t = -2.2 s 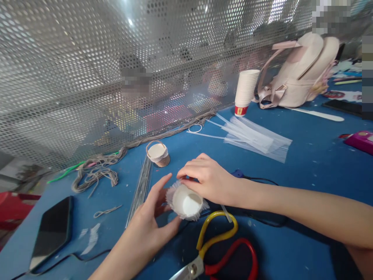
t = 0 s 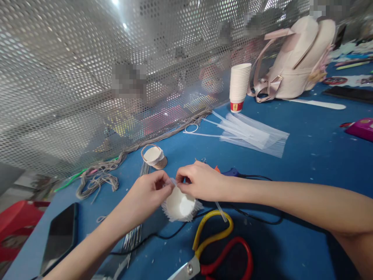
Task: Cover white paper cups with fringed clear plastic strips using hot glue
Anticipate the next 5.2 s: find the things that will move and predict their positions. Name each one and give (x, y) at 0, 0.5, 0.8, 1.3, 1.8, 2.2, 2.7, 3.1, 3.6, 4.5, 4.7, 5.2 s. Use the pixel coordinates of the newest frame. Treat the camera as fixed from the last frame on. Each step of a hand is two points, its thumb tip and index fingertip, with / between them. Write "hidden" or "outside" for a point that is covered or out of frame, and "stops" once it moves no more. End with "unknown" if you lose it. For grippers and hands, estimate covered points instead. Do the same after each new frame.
white paper cup with clear plastic fringe: (181, 204) (180, 203) (181, 204) (181, 205) (182, 205) (182, 206) (182, 204) (182, 204) (170, 214) (161, 211) (163, 212) (169, 210)
left hand: (173, 184)/(172, 191) (174, 184)/(172, 188) (175, 186)/(174, 190) (175, 186)/(173, 190) (176, 183)/(173, 189) (174, 189)/(171, 192) (173, 190)/(170, 191) (172, 190)/(171, 193) (170, 212)/(171, 187) (158, 193)/(161, 191) (160, 197)/(167, 196) (164, 201)/(171, 195)
right hand: (181, 184)/(178, 188) (178, 189)/(179, 184) (177, 187)/(181, 187) (176, 191)/(181, 187) (176, 190)/(182, 189) (174, 191)/(180, 193) (185, 190)/(182, 188) (188, 195)/(183, 187) (193, 210)/(185, 203) (191, 196)/(180, 196) (192, 203)/(174, 208) (183, 194)/(183, 195)

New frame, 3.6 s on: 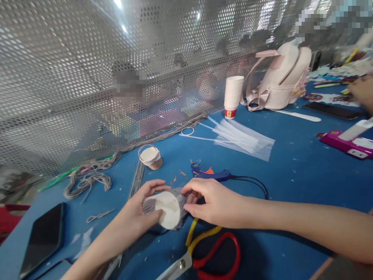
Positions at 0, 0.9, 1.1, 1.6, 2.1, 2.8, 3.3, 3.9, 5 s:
white paper cup with clear plastic fringe: (167, 209) (157, 207) (160, 208) (165, 206) (165, 202) (172, 199) (171, 201) stops
blue hot glue gun: (207, 176) (207, 176) (207, 176) (207, 176) (207, 176) (199, 180) (203, 168) (195, 182) (193, 183)
left hand: (166, 208)/(167, 185) (155, 191)/(157, 189) (157, 195)/(163, 195) (160, 199)/(167, 193) (163, 200)/(164, 188) (177, 213)/(169, 194) (149, 185)/(155, 179) (165, 186)/(171, 182) (165, 195)/(169, 200)
right hand: (188, 207)/(180, 200) (186, 194)/(176, 193) (188, 198)/(171, 203) (179, 191)/(179, 193) (215, 185)/(204, 185) (216, 180)/(204, 177) (219, 179)/(211, 177) (202, 195)/(204, 193) (199, 197)/(196, 193)

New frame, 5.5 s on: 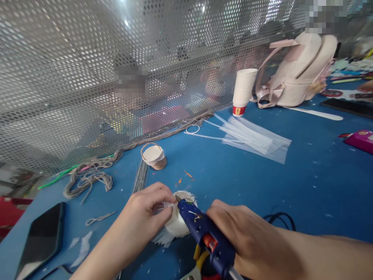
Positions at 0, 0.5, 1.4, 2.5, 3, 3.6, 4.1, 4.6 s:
white paper cup with clear plastic fringe: (178, 215) (181, 211) (182, 208) (183, 208) (184, 209) (185, 207) stops
blue hot glue gun: (205, 234) (197, 236) (197, 233) (199, 233) (200, 233) (212, 180) (210, 179) (219, 185)
left hand: (168, 204)/(178, 211) (169, 204)/(178, 211) (169, 206)/(177, 213) (172, 206)/(177, 214) (174, 207)/(180, 213) (173, 198)/(176, 189) (178, 190)/(178, 193) (182, 184)/(180, 190)
right hand: (218, 232)/(211, 235) (223, 228)/(214, 238) (225, 223)/(212, 230) (229, 230)/(216, 237) (229, 231)/(217, 239) (226, 186)/(219, 182) (217, 179)/(208, 176) (186, 192)/(182, 189)

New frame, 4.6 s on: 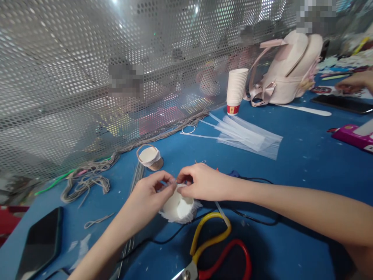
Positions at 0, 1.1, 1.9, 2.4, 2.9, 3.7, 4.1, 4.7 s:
bunch of clear plastic strips: (247, 135) (247, 135) (247, 135) (244, 131) (230, 135) (242, 136) (250, 136) (250, 141)
left hand: (177, 184)/(176, 189) (171, 173)/(172, 186) (151, 174)/(154, 181) (125, 196)/(133, 197) (134, 195)/(140, 195) (140, 214)/(145, 203) (146, 205)/(149, 200) (152, 207)/(159, 204)
right hand: (181, 191)/(178, 188) (179, 190)/(181, 190) (182, 178)/(183, 169) (208, 123)/(209, 118) (204, 124)/(205, 121) (211, 138)/(212, 135) (233, 125)/(229, 127) (236, 136)/(239, 138)

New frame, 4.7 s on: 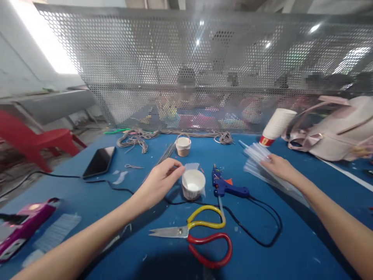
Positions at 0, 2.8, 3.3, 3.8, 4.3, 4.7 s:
white paper cup with clear plastic fringe: (193, 183) (193, 183) (193, 183) (187, 178) stops
bunch of clear plastic strips: (271, 171) (271, 151) (261, 156) (267, 158) stops
left hand: (184, 167)/(184, 170) (188, 164)/(183, 164) (183, 176)/(177, 161) (179, 186)/(181, 162) (180, 169)/(175, 165) (183, 165)/(179, 165)
right hand: (259, 161)/(261, 164) (267, 150)/(268, 144) (245, 145)/(247, 139) (207, 186)/(197, 175) (203, 174)/(202, 166) (192, 175)/(184, 175)

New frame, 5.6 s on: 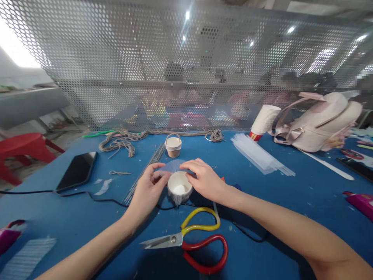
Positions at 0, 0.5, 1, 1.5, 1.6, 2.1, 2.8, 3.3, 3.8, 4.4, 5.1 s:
white paper cup with clear plastic fringe: (180, 185) (180, 187) (180, 187) (180, 190) (181, 191) (174, 191) (174, 190) (175, 181) (173, 179) (173, 178) (182, 181)
left hand: (171, 173)/(165, 167) (171, 174)/(174, 172) (171, 177)/(177, 175) (172, 180)/(172, 184) (174, 181)/(174, 184) (166, 172)/(172, 176) (172, 205)/(174, 175) (164, 190)/(174, 170) (164, 186)/(170, 171) (169, 185)/(167, 170) (179, 195)/(169, 178)
right hand: (187, 174)/(177, 171) (189, 176)/(181, 172) (186, 176)/(181, 178) (189, 180)/(184, 182) (190, 181)/(185, 182) (182, 184)/(182, 181) (191, 188)/(189, 191) (189, 170)/(189, 173) (174, 167)/(175, 171) (183, 177)/(184, 171) (194, 185)/(196, 179)

